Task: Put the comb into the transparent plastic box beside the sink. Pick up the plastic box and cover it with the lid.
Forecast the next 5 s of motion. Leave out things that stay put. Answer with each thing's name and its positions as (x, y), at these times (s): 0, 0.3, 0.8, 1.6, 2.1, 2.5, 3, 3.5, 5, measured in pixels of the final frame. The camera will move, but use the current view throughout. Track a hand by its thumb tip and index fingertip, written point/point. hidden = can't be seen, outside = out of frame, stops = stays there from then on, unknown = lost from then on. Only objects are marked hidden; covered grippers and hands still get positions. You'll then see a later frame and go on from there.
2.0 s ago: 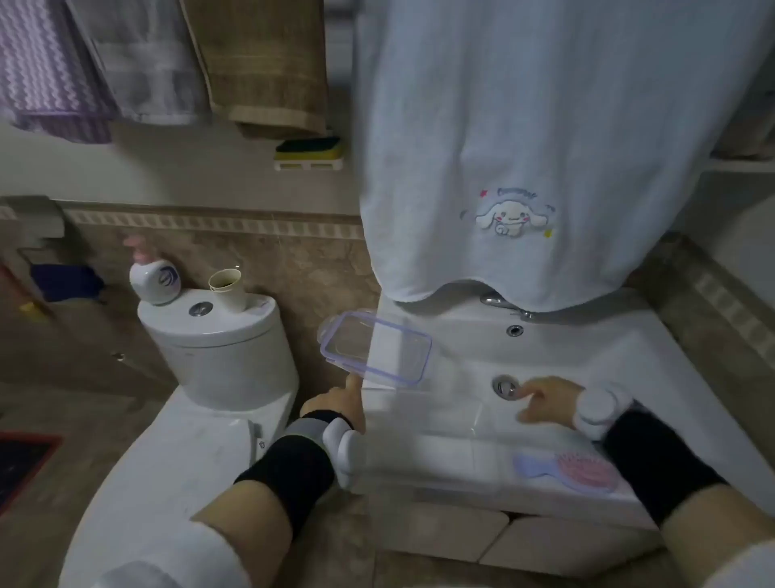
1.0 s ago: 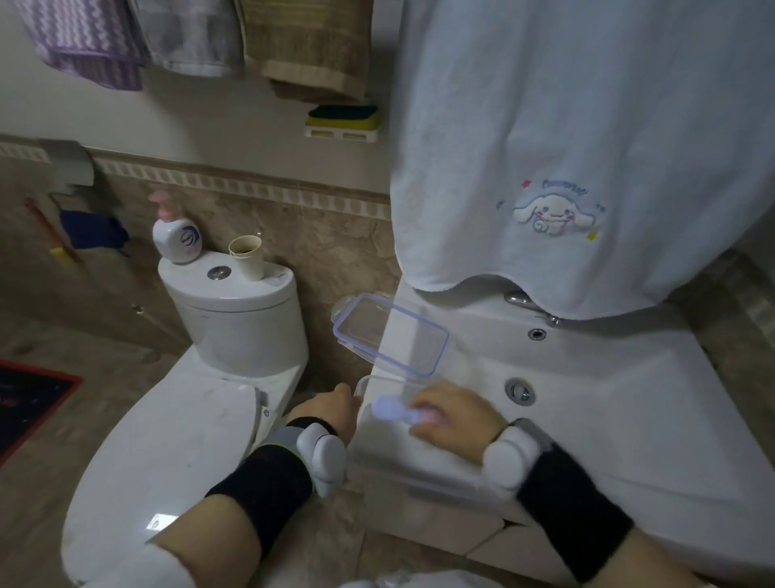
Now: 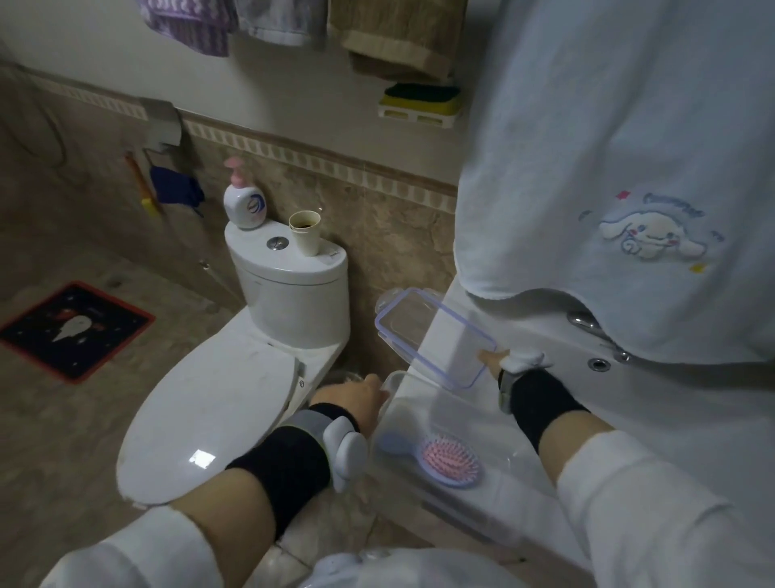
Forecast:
purple and pink hairbrush comb: (435, 456) (435, 456) (435, 456) (435, 456) (435, 456) (435, 456) (454, 438) (469, 428) (470, 414)
clear lid with purple rim: (435, 337) (434, 338) (462, 341) (456, 450) (455, 452) (454, 452) (459, 449) (460, 450) (466, 448)
left hand: (384, 401)/(371, 391) (378, 397)/(363, 394) (376, 394)/(362, 401) (360, 403)/(370, 418) (384, 434)/(374, 434) (380, 438)/(365, 432) (382, 442)/(371, 451) (384, 439)/(381, 447) (409, 371)/(417, 382)
right hand: (478, 356)/(493, 365) (476, 361)/(471, 364) (530, 406)/(534, 376) (542, 489)/(531, 490) (548, 470)/(545, 447) (541, 464)/(550, 440) (532, 458)/(542, 465) (530, 461)/(532, 458) (524, 415)/(516, 402)

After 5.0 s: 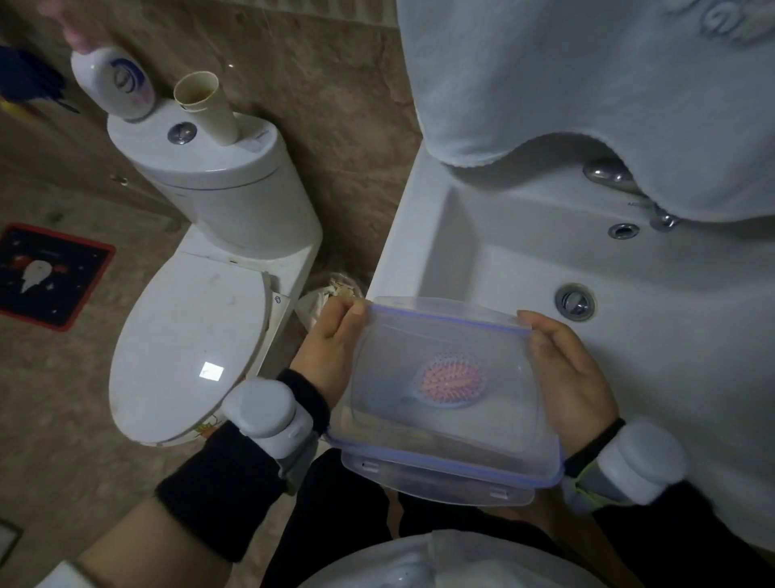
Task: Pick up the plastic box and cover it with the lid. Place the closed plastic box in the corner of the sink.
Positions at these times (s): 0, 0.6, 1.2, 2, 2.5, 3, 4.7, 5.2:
purple and pink hairbrush comb: (436, 383) (398, 398) (421, 391) (452, 381) (567, 327) outside outside hidden
transparent plastic box: (446, 400) (430, 395) (437, 398) (464, 403) (590, 351) outside outside outside
clear lid with purple rim: (446, 393) (436, 383) (450, 386) (466, 394) (592, 344) outside outside outside
left hand: (361, 300)/(371, 317) (380, 288)/(399, 264) (453, 297)/(446, 308) (461, 307)/(456, 313) (544, 211)/(525, 193) outside unknown
right hand: (524, 332)/(512, 322) (406, 452)/(403, 362) (416, 440)/(398, 358) (511, 328)/(501, 354) (698, 296)/(644, 298) outside outside outside

